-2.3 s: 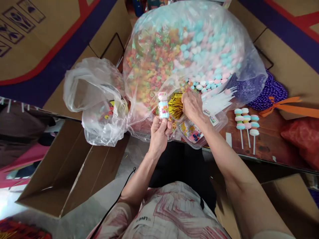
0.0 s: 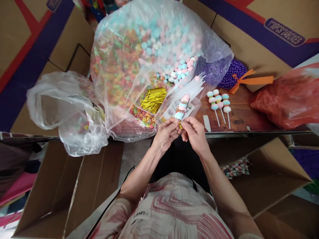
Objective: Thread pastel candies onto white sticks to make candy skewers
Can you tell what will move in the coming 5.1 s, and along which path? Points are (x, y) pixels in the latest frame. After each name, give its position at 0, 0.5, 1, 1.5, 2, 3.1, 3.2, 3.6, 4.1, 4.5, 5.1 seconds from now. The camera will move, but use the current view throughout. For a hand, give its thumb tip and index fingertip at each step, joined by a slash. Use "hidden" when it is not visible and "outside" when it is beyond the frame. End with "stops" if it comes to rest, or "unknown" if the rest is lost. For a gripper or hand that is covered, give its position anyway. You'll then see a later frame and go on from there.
wrapped pastel candy skewer: (182, 109) (185, 109) (186, 123) (208, 124) hidden hidden hidden hidden hidden hidden hidden
pastel candy skewer: (213, 102) (213, 102) (213, 102) (213, 102) (213, 102) (213, 102) (213, 102) (213, 102) (213, 102) (213, 102) (211, 117)
clear printed candy wrapper: hidden hidden hidden hidden hidden (185, 122) (186, 122) (186, 126) (188, 122) (184, 115) (179, 110)
left hand: (183, 119)/(177, 125) (187, 121)/(179, 126) (177, 114)/(184, 126) (210, 135)/(207, 138) (173, 112)/(177, 104) (188, 118)/(181, 122) (188, 119)/(181, 122) (184, 116)/(179, 125) (184, 115)/(179, 122) (174, 106)/(171, 113) (167, 102)/(168, 111)
right hand: (180, 121)/(183, 127) (184, 126)/(179, 125) (196, 123)/(193, 128) (206, 143)/(203, 144) (241, 149)/(237, 150) (190, 122)/(191, 126) (190, 122)/(190, 126) (195, 122)/(195, 134) (202, 117)/(199, 132) (213, 113)/(214, 114) (222, 130)/(221, 131)

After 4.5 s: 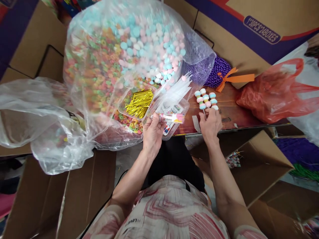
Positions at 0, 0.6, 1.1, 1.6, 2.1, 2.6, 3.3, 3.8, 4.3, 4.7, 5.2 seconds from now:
pastel candy skewer: (200, 101) (197, 118) (186, 126) (180, 128) (178, 127) (173, 127) (170, 125) (168, 124) (167, 126) (168, 123) (165, 124)
clear printed candy wrapper: (170, 118) (164, 113) (163, 118) (162, 120) (162, 119) (160, 117) (161, 117) (160, 116) (161, 118) (164, 119) (163, 122)
left hand: (158, 110)/(157, 117) (151, 106)/(154, 115) (153, 109)/(153, 118) (153, 113)/(154, 117) (154, 112)/(155, 116) (163, 115)/(162, 117) (164, 116)/(166, 118) (165, 117)/(167, 118) (164, 117)/(166, 124) (175, 123)/(178, 127) (163, 114)/(165, 120)
right hand: (201, 112)/(202, 113) (208, 130)/(207, 131) (202, 135)/(201, 138) (196, 136)/(195, 141) (195, 136)/(193, 141) (188, 139)/(186, 143) (184, 137)/(183, 143) (180, 135)/(179, 142) (175, 137)/(178, 145) (175, 131)/(176, 140) (173, 134)/(173, 141)

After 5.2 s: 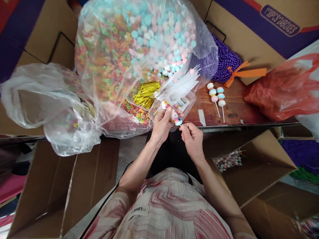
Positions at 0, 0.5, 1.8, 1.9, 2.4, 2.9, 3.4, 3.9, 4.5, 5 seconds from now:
pastel candy skewer: (173, 115) (172, 116) (166, 103) (166, 102) (153, 98) (109, 98) (124, 97) (126, 97) (134, 98) (159, 100)
clear printed candy wrapper: (171, 113) (171, 115) (166, 103) (166, 102) (152, 97) (108, 97) (124, 95) (125, 95) (133, 97) (160, 99)
gold twist tie: hidden hidden hidden hidden hidden hidden hidden hidden (145, 108) (151, 112)
left hand: (173, 104)/(173, 111) (169, 100)/(171, 112) (177, 109)/(177, 112) (177, 108)/(177, 114) (165, 109)/(172, 115) (118, 108)/(126, 112) (127, 106)/(128, 113) (127, 106)/(129, 112) (136, 108)/(133, 113) (157, 113)/(155, 115)
right hand: (181, 125)/(180, 133) (185, 128)/(184, 133) (176, 127)/(175, 134) (176, 127)/(176, 135) (168, 112)/(170, 126) (148, 103)/(148, 106) (154, 93)/(152, 95) (154, 95)/(152, 97) (148, 109)/(149, 111) (156, 114)/(161, 119)

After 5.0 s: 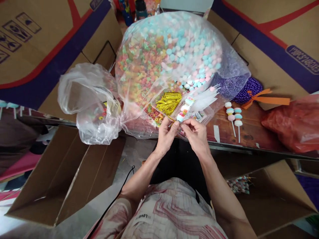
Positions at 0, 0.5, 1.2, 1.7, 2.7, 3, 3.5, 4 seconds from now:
pastel candy skewer: (184, 111) (196, 118) (202, 117) (203, 118) (209, 128) (208, 127) (228, 135) hidden
clear printed candy wrapper: (185, 110) (197, 117) (203, 117) (203, 117) (209, 126) (208, 124) (228, 133) hidden
gold twist tie: (174, 120) (190, 133) (196, 131) (197, 130) (207, 139) (208, 145) (222, 149) hidden
left hand: (182, 122)/(176, 124) (196, 127)/(188, 130) (201, 128)/(193, 131) (202, 128)/(194, 131) (212, 133)/(205, 141) (218, 140)/(214, 139) (224, 142)/(217, 148) (189, 116)/(189, 119)
right hand: (178, 123)/(181, 128) (191, 130)/(194, 135) (198, 130)/(198, 136) (199, 133)/(194, 133) (211, 139)/(206, 142) (209, 137)/(207, 144) (223, 152)/(219, 155) (247, 163)/(246, 164)

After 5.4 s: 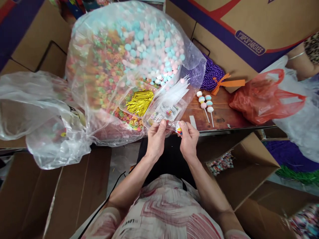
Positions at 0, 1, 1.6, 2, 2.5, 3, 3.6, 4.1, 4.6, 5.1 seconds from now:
pastel candy skewer with pink base: (202, 100) (201, 101) (181, 121) (177, 124) (175, 125) (169, 125) (168, 125) (165, 123) (164, 124) (162, 121)
clear printed candy wrapper: (171, 126) (160, 115) (155, 116) (155, 119) (155, 119) (158, 120) (158, 121) (158, 119) stops
left hand: (168, 120)/(166, 124) (147, 104)/(150, 114) (141, 105)/(145, 116) (141, 109)/(144, 115) (141, 110)/(144, 116) (146, 112)/(150, 114) (147, 111)/(149, 114) (159, 113)/(157, 117) (154, 111)/(157, 114) (156, 111)/(161, 116)
right hand: (181, 120)/(181, 134) (206, 111)/(206, 113) (197, 129)/(194, 131) (196, 130)/(193, 132) (193, 134)/(191, 135) (185, 133)/(183, 135) (183, 134)/(181, 137) (179, 133)/(177, 137) (176, 134)/(175, 139) (170, 131)/(172, 138)

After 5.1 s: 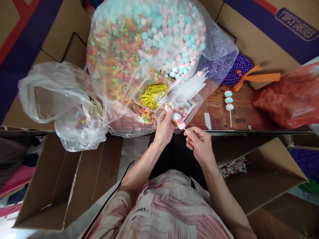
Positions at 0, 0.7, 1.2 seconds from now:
pastel candy skewer with pink base: (176, 118) (175, 106) (163, 103)
clear printed candy wrapper: (175, 116) (175, 106) (163, 103)
left hand: (172, 106)/(176, 111) (183, 111)/(183, 115) (176, 113)/(180, 118)
right hand: (184, 129)/(185, 136) (185, 133)/(183, 139) (175, 122)/(177, 130)

